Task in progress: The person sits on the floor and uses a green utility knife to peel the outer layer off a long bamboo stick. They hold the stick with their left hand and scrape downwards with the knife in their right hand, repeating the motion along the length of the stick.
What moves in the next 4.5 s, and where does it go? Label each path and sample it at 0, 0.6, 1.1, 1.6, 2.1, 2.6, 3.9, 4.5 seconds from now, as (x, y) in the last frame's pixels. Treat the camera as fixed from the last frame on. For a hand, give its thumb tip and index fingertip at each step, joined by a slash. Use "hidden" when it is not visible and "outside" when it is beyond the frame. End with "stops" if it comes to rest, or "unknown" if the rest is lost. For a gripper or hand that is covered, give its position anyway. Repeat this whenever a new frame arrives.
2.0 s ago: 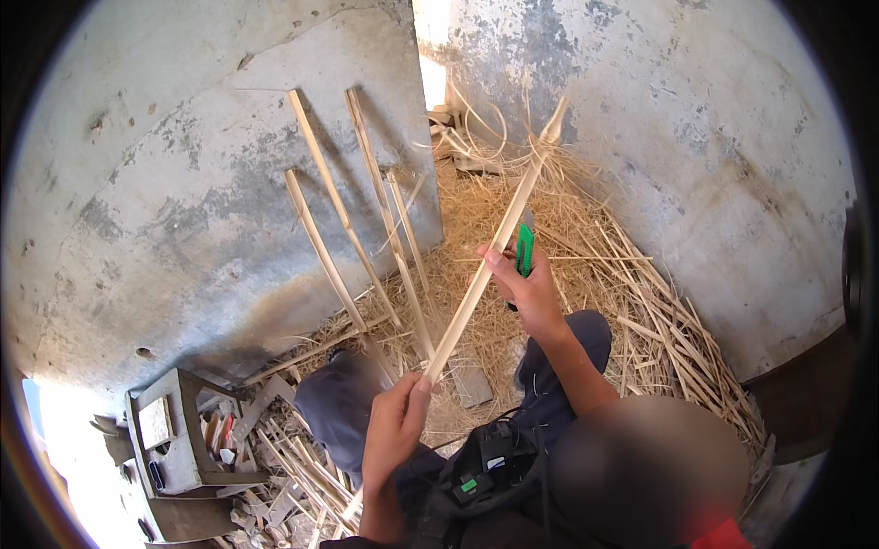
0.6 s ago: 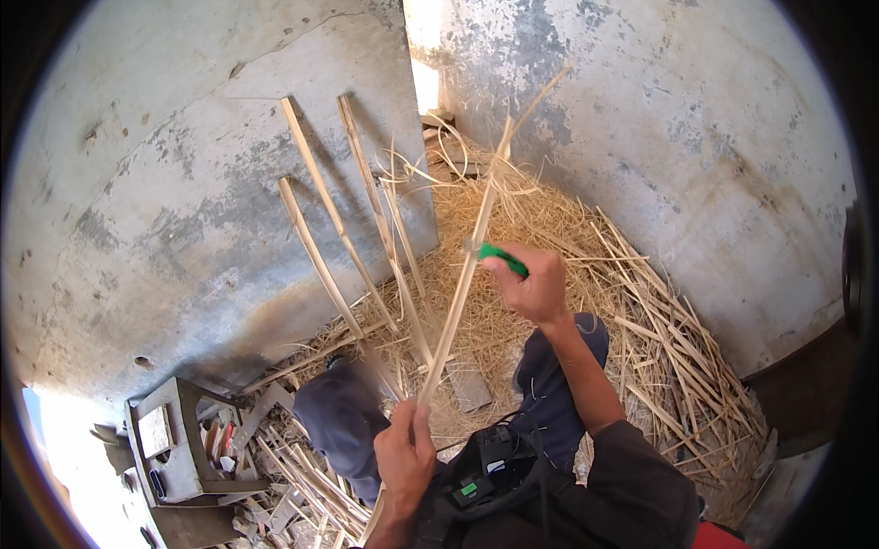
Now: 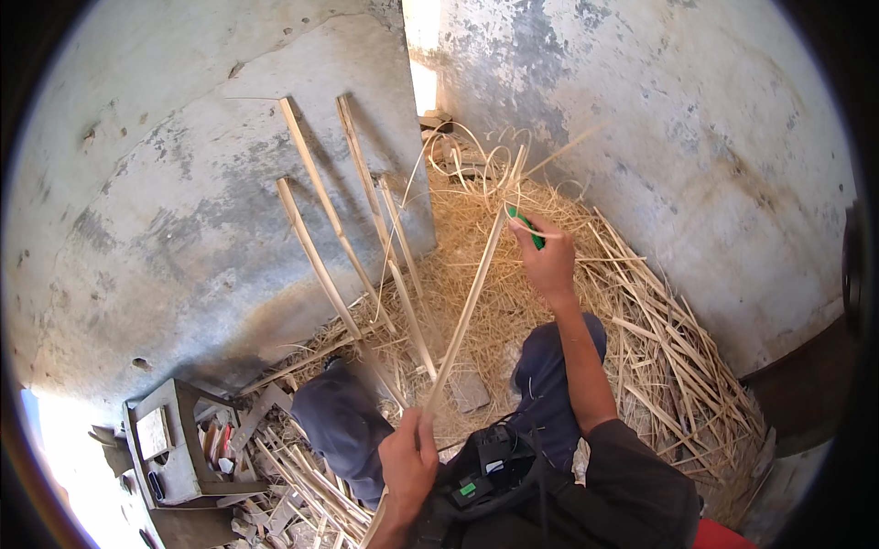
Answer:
long bamboo strip with frayed tip: (475, 291) (478, 278) (475, 260) (467, 245) (460, 248) (449, 251) (451, 293) (448, 261)
green utility knife: (527, 228) (496, 288) (499, 284) (475, 341) (471, 340) (464, 337) (512, 243) (459, 341)
left hand: (426, 417)/(426, 417) (428, 392)/(425, 381) (433, 390)/(439, 383) (426, 382)/(431, 387) (424, 385)/(425, 392) (420, 387)/(420, 393) (418, 409)/(420, 421) (410, 389)/(424, 413)
right hand: (510, 221)/(516, 224) (469, 291)/(460, 280) (473, 289)/(462, 278) (458, 354)/(464, 331) (453, 355)/(462, 331) (449, 349)/(460, 325) (498, 240)/(516, 239) (446, 354)/(454, 332)

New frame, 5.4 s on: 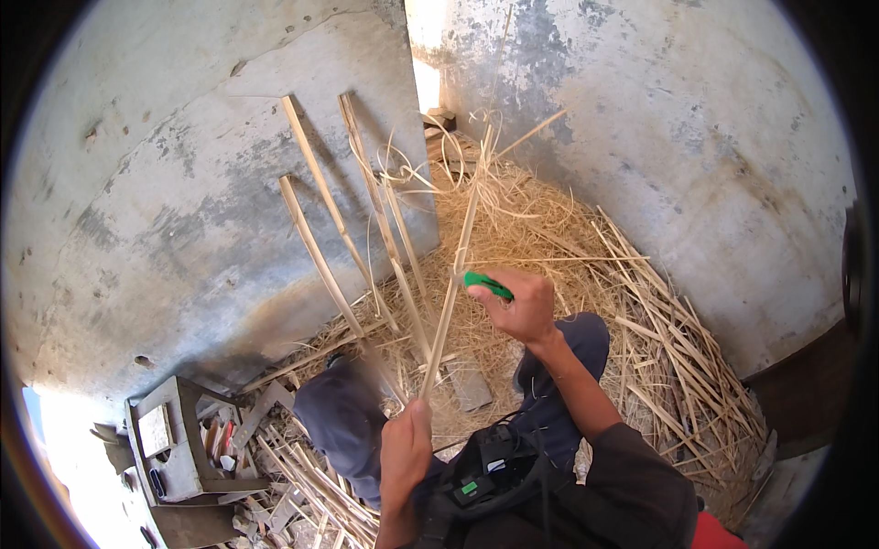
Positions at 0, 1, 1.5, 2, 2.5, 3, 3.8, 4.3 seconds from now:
long bamboo strip with frayed tip: (456, 274) (455, 296) (437, 254) (471, 255) (480, 242) (474, 229) (461, 199) (454, 198)
green utility knife: (486, 284) (503, 234) (504, 259) (492, 270) (514, 243) (509, 247) (466, 350) (463, 348)
left hand: (416, 401)/(426, 424) (421, 418)/(424, 434) (402, 386)/(412, 409) (428, 385)/(441, 394) (398, 406)/(409, 416) (402, 395)/(413, 411) (417, 390)/(432, 384) (413, 395)/(425, 398)
right hand: (469, 293)/(480, 278) (491, 234)/(500, 230) (489, 263)/(504, 253) (468, 274)/(462, 286) (482, 244)/(475, 238) (498, 239)/(481, 227) (447, 369)/(453, 343) (446, 364)/(454, 338)

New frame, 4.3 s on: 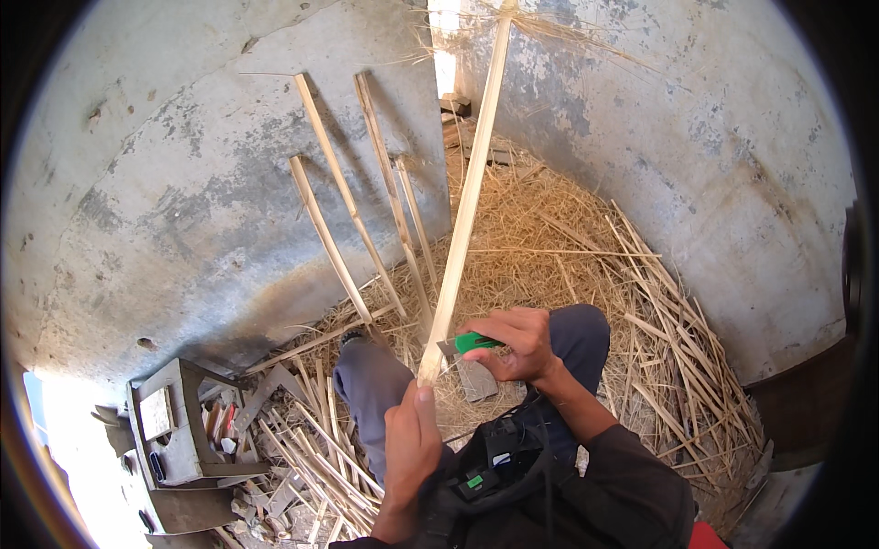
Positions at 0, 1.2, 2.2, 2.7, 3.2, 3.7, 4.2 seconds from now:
long bamboo strip with frayed tip: (472, 185) (488, 201) (488, 192) (560, 243) (503, 196) (508, 191) (509, 187)
green utility knife: (477, 342) (522, 292) (485, 349) (556, 254) (513, 328) (502, 336) (490, 360)
left hand: (423, 388)/(434, 391) (435, 409)/(434, 415) (438, 405)/(444, 414) (456, 439)/(460, 448) (451, 400)/(453, 397) (455, 378)/(450, 372) (443, 378)/(460, 392)
right hand: (458, 357)/(467, 331) (518, 293)/(509, 295) (467, 365)/(480, 337) (543, 247)/(541, 247) (471, 343)/(468, 326) (477, 350)/(480, 330) (469, 375)/(480, 348)

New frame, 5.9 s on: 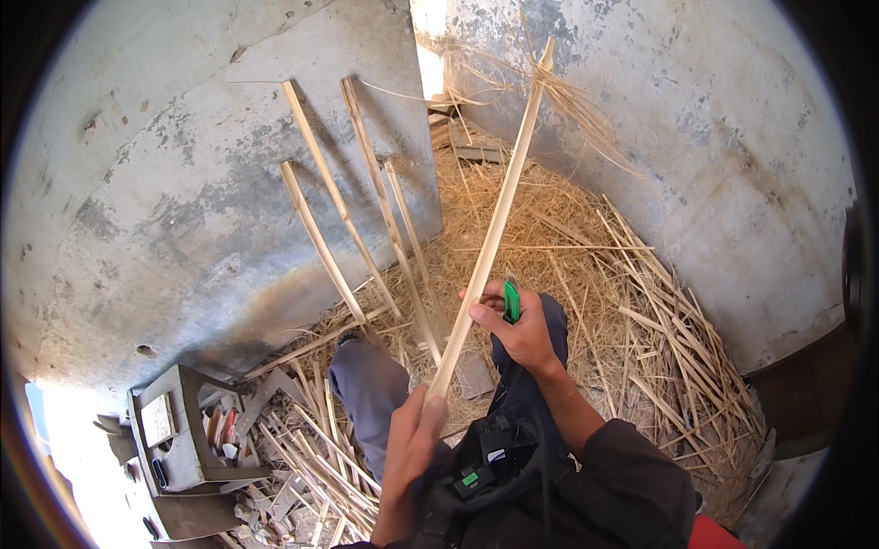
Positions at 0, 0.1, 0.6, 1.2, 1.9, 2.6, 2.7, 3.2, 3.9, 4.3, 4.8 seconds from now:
long bamboo strip with frayed tip: (500, 220) (499, 213) (483, 188) (488, 194) (501, 246) (485, 234) (483, 227) (412, 208) (444, 194) (453, 199) (456, 204)
green utility knife: (512, 302) (507, 304) (481, 341) (489, 326) (538, 254) (491, 309) (484, 316) (488, 292) (460, 346) stops
left hand: (438, 399)/(441, 405) (441, 389)/(438, 387) (440, 370)/(444, 377) (439, 378)/(441, 383) (441, 414)/(437, 418) (442, 380)/(433, 380) (440, 370)/(434, 369) (406, 363)/(412, 378) (425, 364)/(437, 367) (433, 369)/(432, 374) (432, 376)/(430, 379)
right hand: (471, 309)/(464, 293) (468, 311)/(460, 296) (465, 354)/(462, 328) (471, 335)/(480, 312) (519, 254)/(519, 249) (454, 320)/(445, 305) (448, 329)/(441, 308) (489, 307)/(493, 283) (448, 361)/(448, 335) (447, 360)/(456, 336) (449, 361)/(463, 333)

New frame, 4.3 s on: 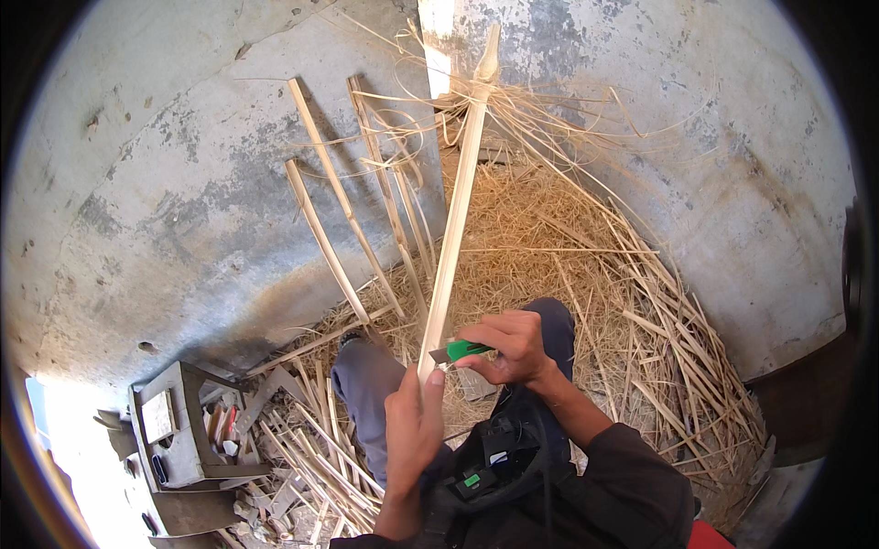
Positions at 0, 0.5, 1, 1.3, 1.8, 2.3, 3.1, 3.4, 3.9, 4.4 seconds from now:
long bamboo strip with frayed tip: (460, 202) (463, 206) (462, 238) (454, 243) (462, 272) (475, 276) (476, 243) (478, 246) (452, 230) (453, 210)
green utility knife: (467, 349) (469, 349) (491, 306) (488, 299) (509, 254) (527, 235) (494, 302) (501, 285) (476, 326) (460, 354)
left hand: (437, 373)/(436, 378) (436, 380)/(434, 382) (436, 393)/(434, 400) (431, 398)/(428, 408) (439, 413)/(439, 415) (443, 419)/(443, 421) (447, 402)/(449, 407) (444, 397)/(444, 398) (426, 386)/(436, 384) (425, 373)/(436, 374)
right hand: (452, 364)/(460, 340) (454, 365)/(468, 337) (473, 314)/(486, 294) (470, 309)/(480, 290) (495, 252)/(502, 238) (509, 234)/(505, 223) (459, 315)/(453, 300) (465, 297)/(459, 283) (468, 331)/(460, 316) (445, 366)/(450, 343)

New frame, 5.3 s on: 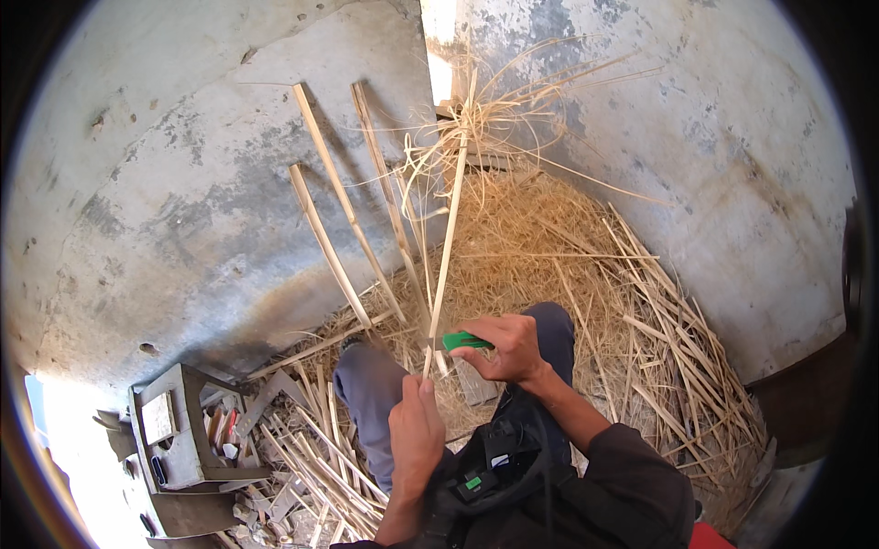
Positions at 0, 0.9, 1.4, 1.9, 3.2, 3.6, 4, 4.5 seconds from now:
long bamboo strip with frayed tip: (450, 226) (459, 223) (471, 230) (466, 236) (445, 254) (435, 236) (455, 235) (497, 217)
green utility knife: (464, 340) (471, 351) (486, 317) (488, 307) (509, 244) (457, 334) (482, 308) (521, 279)
left hand: (426, 383)/(427, 386) (431, 386)/(429, 391) (436, 399)/(432, 400) (437, 400)/(432, 402) (425, 403)/(424, 411) (428, 390)/(424, 392) (438, 394)/(433, 386) (427, 398)/(439, 407)
right hand: (450, 352)/(458, 331) (457, 365)/(460, 344) (467, 331)/(474, 310) (470, 319)/(477, 298) (505, 245)/(492, 247) (441, 341)/(436, 322) (445, 319)/(443, 311) (483, 285)/(478, 272)

